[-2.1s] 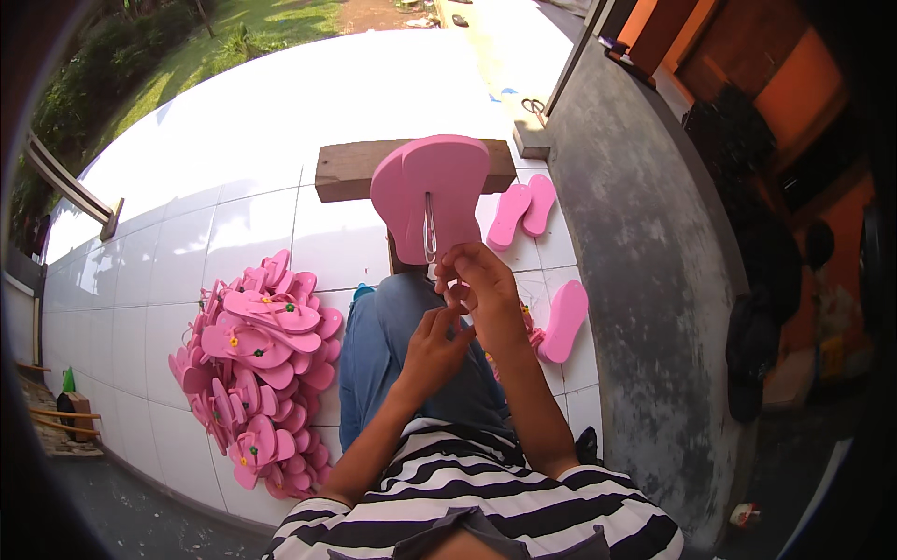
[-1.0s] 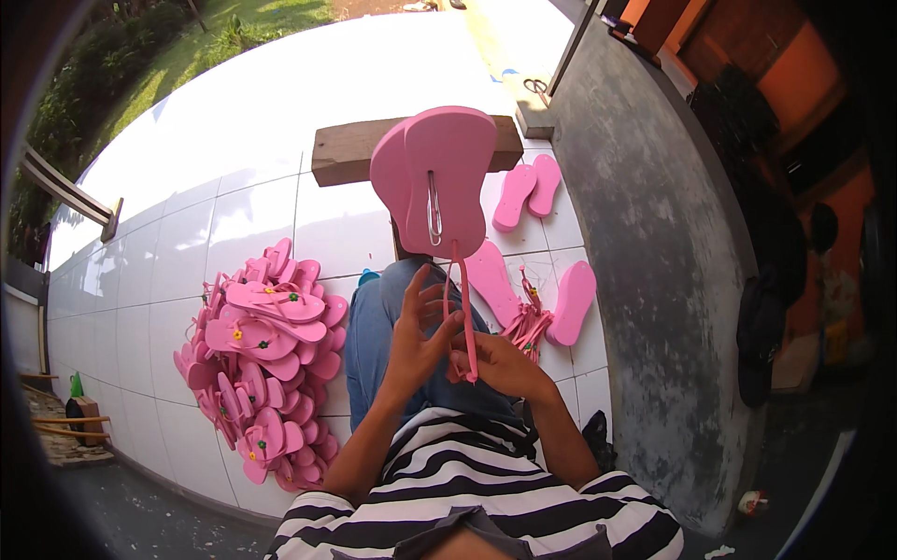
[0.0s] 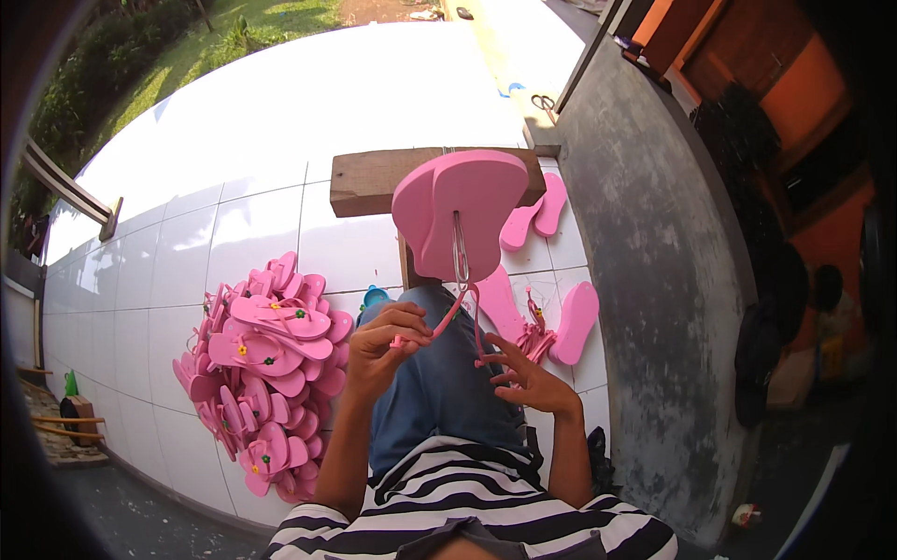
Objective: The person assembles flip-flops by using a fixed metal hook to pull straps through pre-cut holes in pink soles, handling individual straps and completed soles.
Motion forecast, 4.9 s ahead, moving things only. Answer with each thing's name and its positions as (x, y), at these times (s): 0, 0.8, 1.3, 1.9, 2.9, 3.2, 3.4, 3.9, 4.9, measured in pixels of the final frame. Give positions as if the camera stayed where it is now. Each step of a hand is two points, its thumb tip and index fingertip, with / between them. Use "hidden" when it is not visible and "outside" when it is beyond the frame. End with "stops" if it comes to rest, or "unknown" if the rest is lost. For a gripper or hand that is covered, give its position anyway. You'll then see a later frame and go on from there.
pink flip-flop sole: (467, 213) (467, 213) (469, 209) (473, 226) (473, 261) (504, 413) (480, 399) (443, 351) (431, 296)
pink strap with green flower: (465, 297) (471, 317) (471, 286) (503, 328) (450, 375) (482, 486) (497, 467) (474, 449) (436, 355)
left hand: (424, 345)/(429, 339) (447, 293)/(446, 285) (456, 190)/(452, 152) (469, 215)/(453, 187) (466, 221)/(485, 216) (495, 412)/(506, 371) (475, 365)/(479, 348) (427, 314)/(419, 292) (466, 300)/(419, 274)
right hand: (501, 377)/(489, 352) (492, 309)/(487, 297) (478, 296)/(478, 286) (465, 272)/(471, 268) (463, 235)/(460, 203) (477, 398)/(483, 355) (474, 379)/(498, 342) (447, 388)/(456, 380) (470, 298)/(486, 286)

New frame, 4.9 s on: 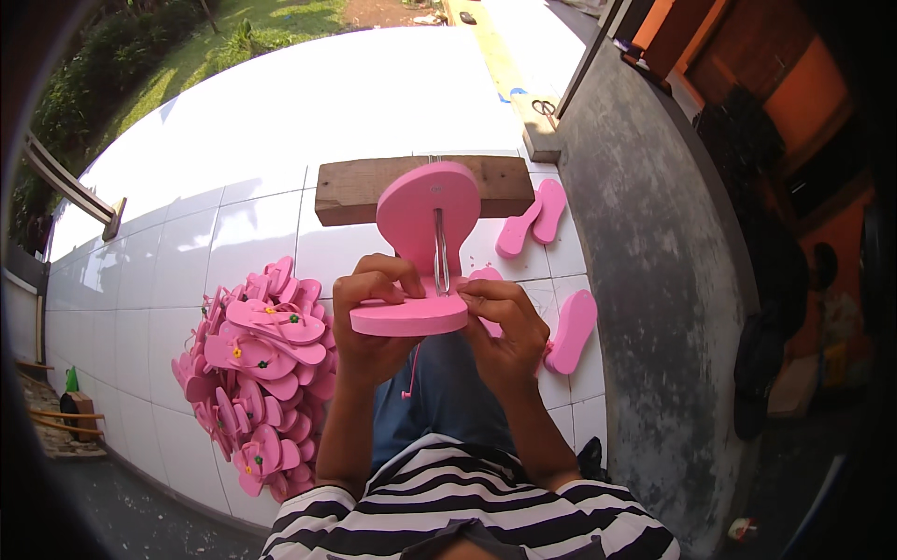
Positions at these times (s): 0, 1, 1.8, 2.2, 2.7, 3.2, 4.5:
pink flip-flop sole: (411, 308) (414, 230) stops
pink strap with green flower: (413, 367) (432, 349) (461, 278) (441, 287) (448, 284) (438, 290) (446, 276)
left hand: (444, 313)/(394, 287) (441, 377)/(456, 363) (395, 287)/(382, 258) (422, 215)/(403, 179) (418, 212)/(397, 180) stops
right hand: (451, 310)/(466, 299) (466, 379)/(461, 384) (485, 272)/(461, 295) (446, 283)/(433, 309) (464, 288)/(441, 306) (453, 282)/(431, 294) (459, 265)/(435, 274)

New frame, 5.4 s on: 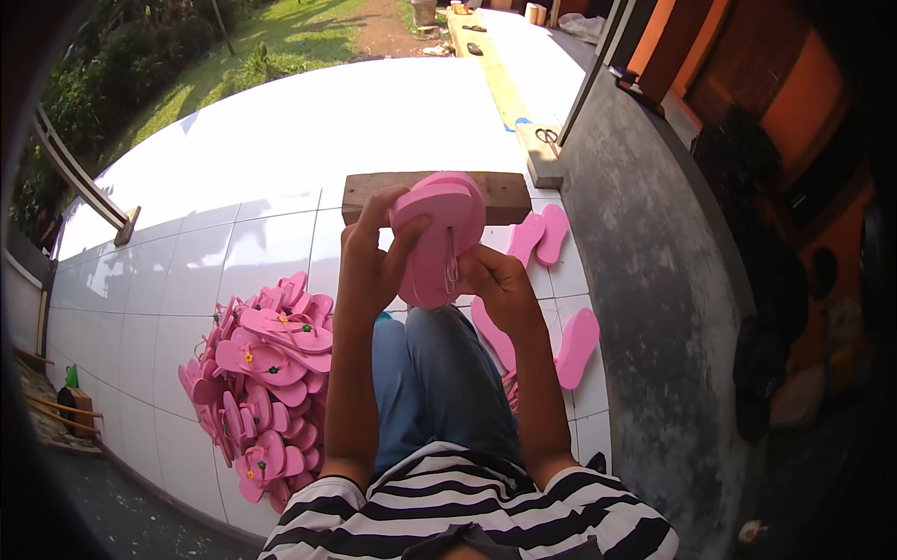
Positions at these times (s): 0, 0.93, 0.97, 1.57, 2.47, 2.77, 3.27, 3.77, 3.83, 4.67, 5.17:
pink flip-flop sole: (433, 242) (454, 467) (463, 477) (475, 413) (596, 414) (572, 425) (582, 416) (582, 435) stops
pink strap with green flower: (454, 270) (479, 492) (484, 498) (488, 462) (597, 419) (570, 431) (574, 427) (576, 436) stops
pink strap with yellow flower: hidden hidden hidden hidden hidden hidden (497, 386) (497, 386) (497, 386) (462, 410) (490, 370)
left hand: (423, 222)/(409, 196) (431, 403)/(404, 374) (434, 404)/(410, 376) (442, 367)/(429, 343) (400, 345)/(409, 343) (405, 343)/(409, 341) (442, 413)/(442, 408) (439, 404)/(437, 400) (439, 401)/(436, 396) (447, 452)/(441, 443) (462, 410)/(459, 393)
right hand: (459, 264)/(447, 272) (482, 413)/(460, 378) (476, 415)/(463, 378) (482, 401)/(474, 374) (583, 437)/(581, 434) (550, 450)/(550, 453) (585, 418)/(591, 410) (538, 392)/(537, 384) (512, 392)/(510, 385) (474, 368)/(449, 367) (492, 333)/(489, 321)

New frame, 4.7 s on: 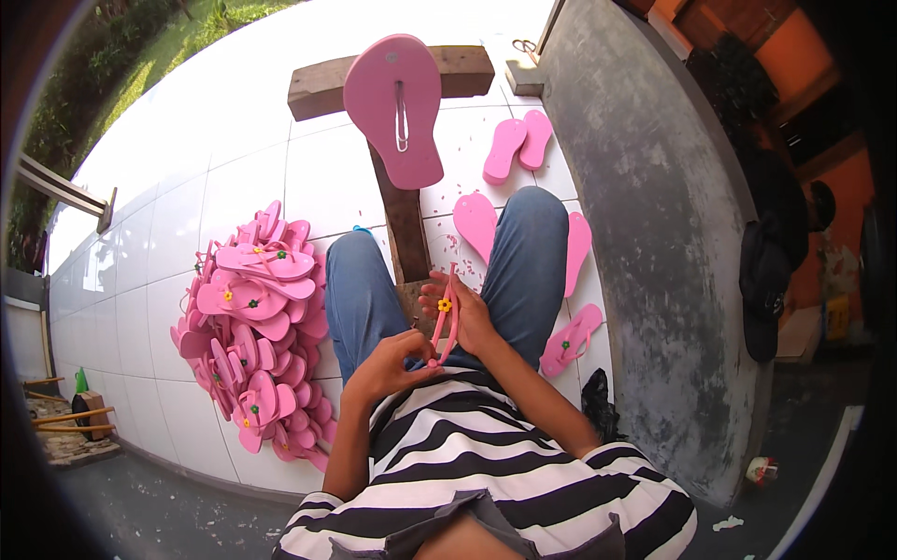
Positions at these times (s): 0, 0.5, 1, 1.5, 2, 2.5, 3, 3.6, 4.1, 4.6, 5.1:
pink flip-flop sole: (394, 111) (394, 111) (394, 111) (404, 113) (407, 113) (405, 143) (444, 301) (403, 274) (481, 244) (443, 200) (455, 186)
pink strap with yellow flower: (447, 316) (464, 252) (431, 174) (408, 155) (413, 149) (452, 213) (469, 356) (429, 362) (436, 274) hidden hidden
left hand: (436, 367)/(428, 357) (445, 314)/(439, 294) (370, 175)/(366, 152) (389, 52)/(383, 54) (394, 81)/(388, 70) (405, 127)/(399, 114) (444, 299)/(426, 282) (396, 274)/(378, 255) (386, 277)/(382, 244) (406, 217)/(396, 187) (417, 197)/(408, 169)
right hand: (460, 272)/(434, 274) (466, 214)/(462, 202) (428, 159)/(431, 146) (419, 171)/(420, 156) (428, 158)/(426, 143) (407, 140)/(404, 105) (447, 301)/(462, 278) (433, 320)/(403, 330) (480, 255)/(486, 232) (430, 212)/(450, 168) (439, 205)/(463, 161)

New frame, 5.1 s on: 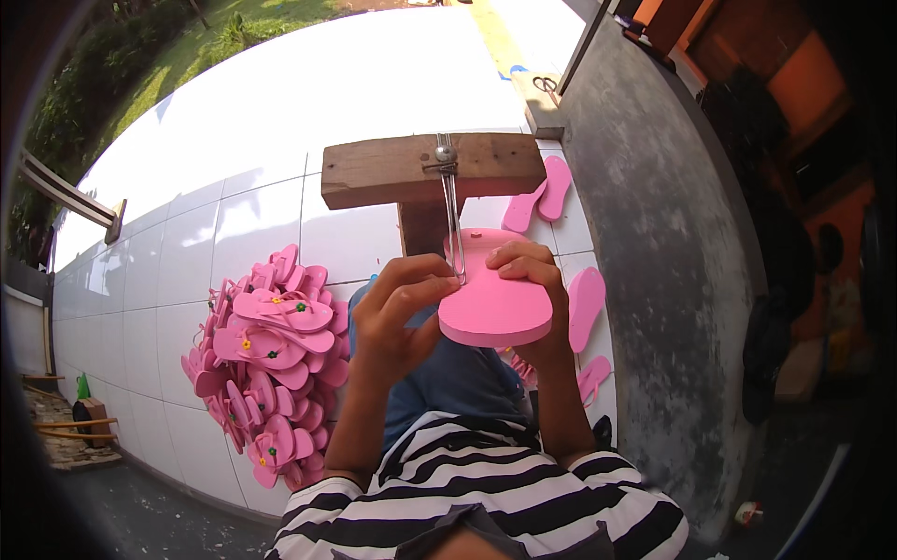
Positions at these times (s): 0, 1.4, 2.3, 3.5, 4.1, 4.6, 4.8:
pink flip-flop sole: (492, 288) (465, 194) (465, 194) (465, 194) (463, 190) (467, 234) (468, 234)
pink strap with yellow flower: hidden (457, 307) (454, 281) (467, 291) (459, 259) (468, 328) (471, 333)
left hand: (455, 301)/(450, 282) (453, 315)/(463, 317) (374, 323)/(375, 311) (380, 226)/(389, 219) (449, 154)/(438, 150) (453, 217)/(467, 207) (457, 190)/(486, 202)
right hand: (475, 308)/(504, 271) (463, 335)/(460, 325) (531, 333)/(525, 321) (468, 276)/(476, 266) (455, 263)/(462, 253) (491, 254)/(506, 186) (461, 231)/(449, 173)

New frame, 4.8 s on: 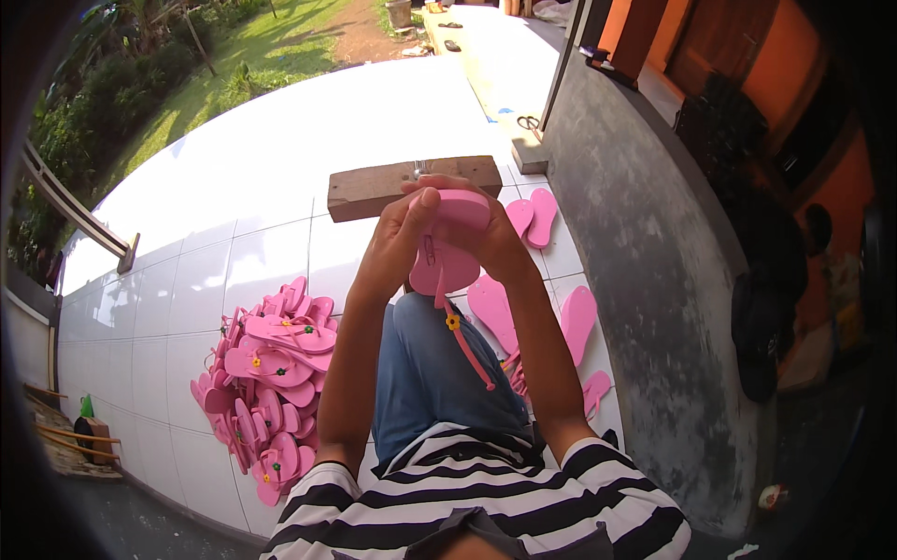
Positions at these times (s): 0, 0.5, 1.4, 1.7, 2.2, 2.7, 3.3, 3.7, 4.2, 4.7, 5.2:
pink flip-flop sole: (447, 239) (479, 400) (426, 320) (428, 303) (418, 281) (413, 250) (407, 206) (414, 216) stops
pink strap with yellow flower: (454, 323) (465, 455) (435, 373) (431, 362) (423, 344) (398, 389) (424, 299) (412, 361) (484, 317) (445, 253) (429, 260)
left hand: (427, 192)/(455, 207) (481, 395)/(485, 374) (419, 320)/(406, 296) (450, 337)/(420, 321) (448, 301)/(400, 275) (433, 230)/(395, 206) (415, 190)/(382, 160) (425, 269)/(398, 242) (489, 336)/(491, 325) (371, 328)/(372, 314) (241, 530)/(255, 521)
right hand: (435, 227)/(424, 186) (457, 407)/(455, 363) (447, 347)/(456, 329) (450, 315)/(454, 285) (444, 289)/(458, 266) (437, 283)/(450, 268) (440, 208)/(458, 212) (412, 373)/(413, 366) (506, 307)/(496, 308) (460, 258)/(449, 296) (445, 259)/(452, 297)

